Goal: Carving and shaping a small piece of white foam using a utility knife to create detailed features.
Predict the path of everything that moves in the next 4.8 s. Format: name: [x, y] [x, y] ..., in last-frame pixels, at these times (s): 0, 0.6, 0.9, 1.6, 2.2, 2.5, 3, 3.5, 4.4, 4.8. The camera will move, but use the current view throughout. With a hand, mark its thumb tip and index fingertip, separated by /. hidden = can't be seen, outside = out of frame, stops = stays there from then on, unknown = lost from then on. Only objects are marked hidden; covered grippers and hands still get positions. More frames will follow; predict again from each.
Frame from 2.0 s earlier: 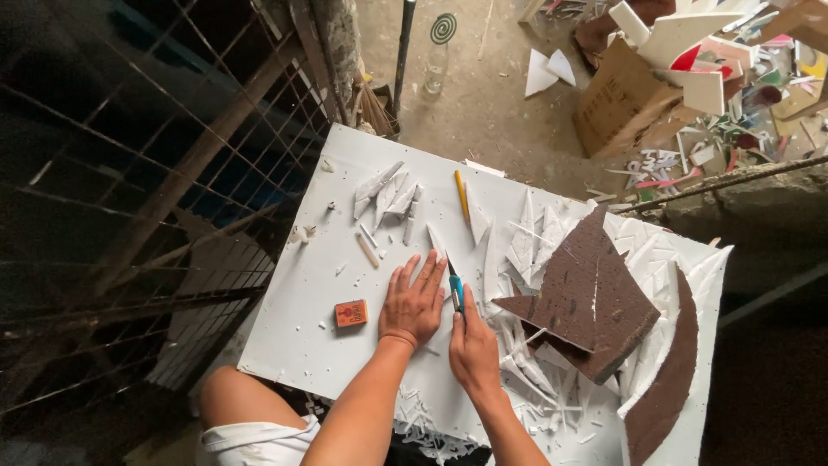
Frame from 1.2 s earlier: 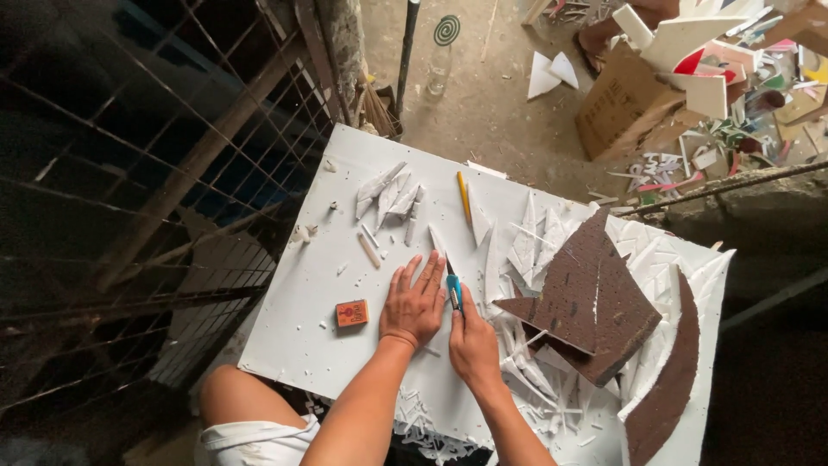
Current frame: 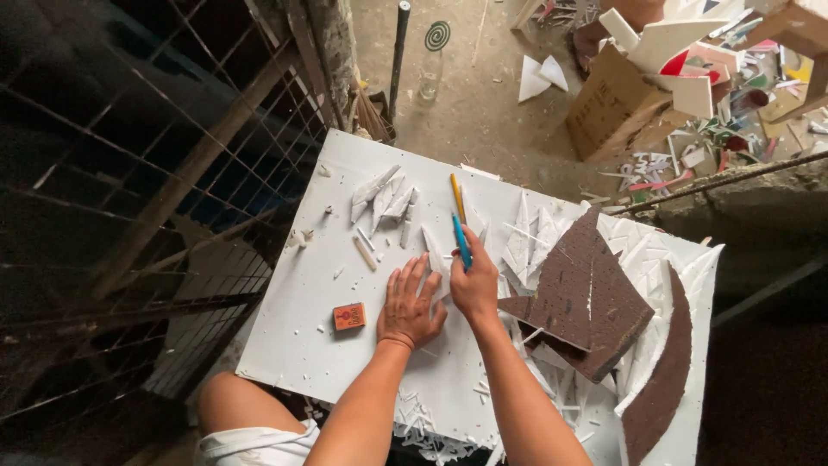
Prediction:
blue utility knife: [461, 239] [490, 320] [455, 303] [452, 297] [452, 289] [452, 294] [458, 313] [456, 294] [455, 297] [463, 303]
right hand: [457, 260]/[462, 225] [481, 333]/[495, 305] [451, 339]/[463, 299] [448, 332]/[458, 293] [448, 329]/[460, 290] [449, 336]/[461, 297] [458, 351]/[468, 311] [454, 326]/[466, 294] [455, 328]/[463, 295] [460, 332]/[472, 300]

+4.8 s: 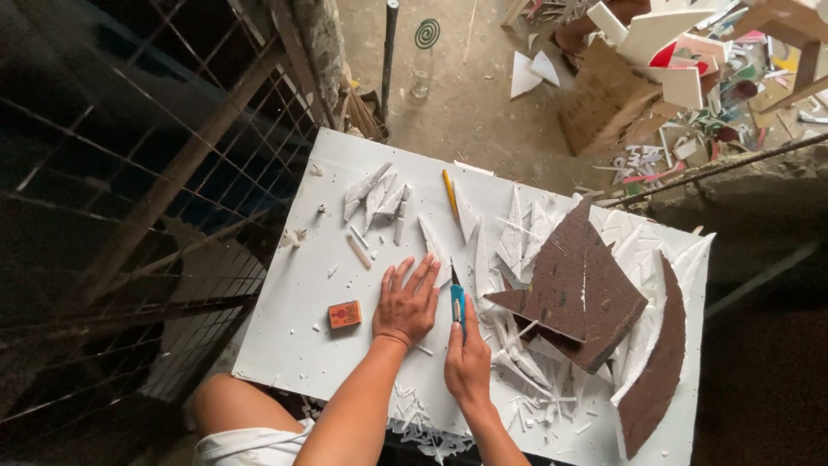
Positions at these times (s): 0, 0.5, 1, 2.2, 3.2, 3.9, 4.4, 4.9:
blue utility knife: [457, 298] [451, 297] [451, 298] [469, 263] [523, 338] [449, 260] [481, 226] [473, 233]
small triangular white foam piece: [435, 252] [433, 248] [432, 249] [433, 253] [438, 253] [438, 257] [454, 270] [429, 254]
right hand: [454, 327]/[465, 295] [448, 326]/[459, 292] [453, 328]/[461, 292] [453, 284]/[470, 262] [498, 350]/[501, 341] [431, 285]/[450, 288] [471, 265]/[470, 251] [445, 251]/[458, 256]

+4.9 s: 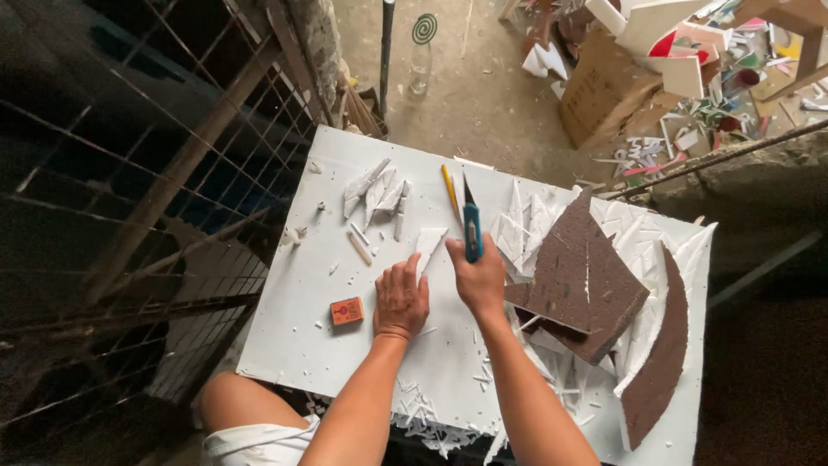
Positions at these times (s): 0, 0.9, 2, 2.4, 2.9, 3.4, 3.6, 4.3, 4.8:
blue utility knife: [472, 225] [439, 303] [435, 297] [433, 296] [442, 315] [438, 298] [438, 297] [435, 296] [441, 299]
right hand: [445, 243]/[458, 248] [442, 332]/[448, 295] [439, 329]/[446, 292] [438, 330]/[445, 292] [448, 343]/[455, 306] [444, 325]/[449, 291] stops

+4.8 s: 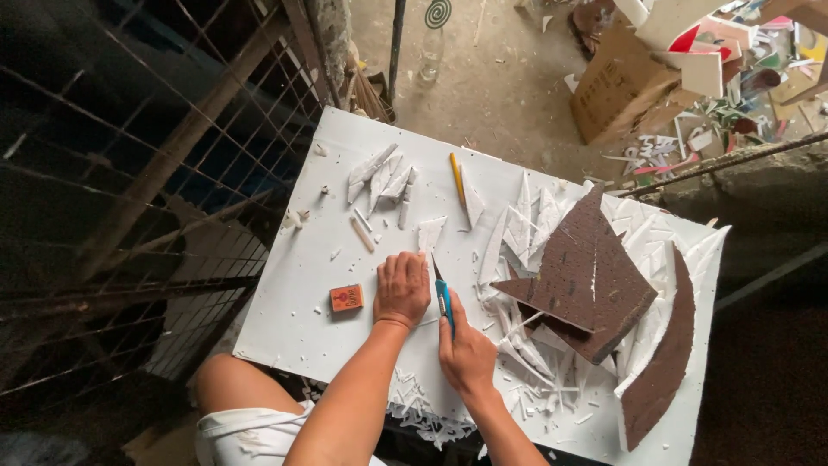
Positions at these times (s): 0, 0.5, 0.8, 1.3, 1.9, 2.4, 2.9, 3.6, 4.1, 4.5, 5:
blue utility knife: [442, 294] [439, 299] [438, 300] [443, 309] [440, 294] [452, 296] [453, 283] [444, 280] [442, 276] stops
left hand: [423, 264]/[419, 257] [425, 265]/[422, 255] [425, 264]/[421, 255] [426, 264]/[421, 255] [426, 263]/[422, 254] [423, 266]/[421, 253] [422, 271]/[421, 270] [425, 266]/[430, 244] stops
right hand: [446, 322]/[453, 289] [443, 325]/[450, 292] [441, 326]/[449, 292] [446, 333]/[454, 298] [445, 320]/[452, 288] [453, 320]/[457, 295] [451, 303]/[455, 275] [445, 303]/[449, 276] [443, 302]/[447, 273] stops

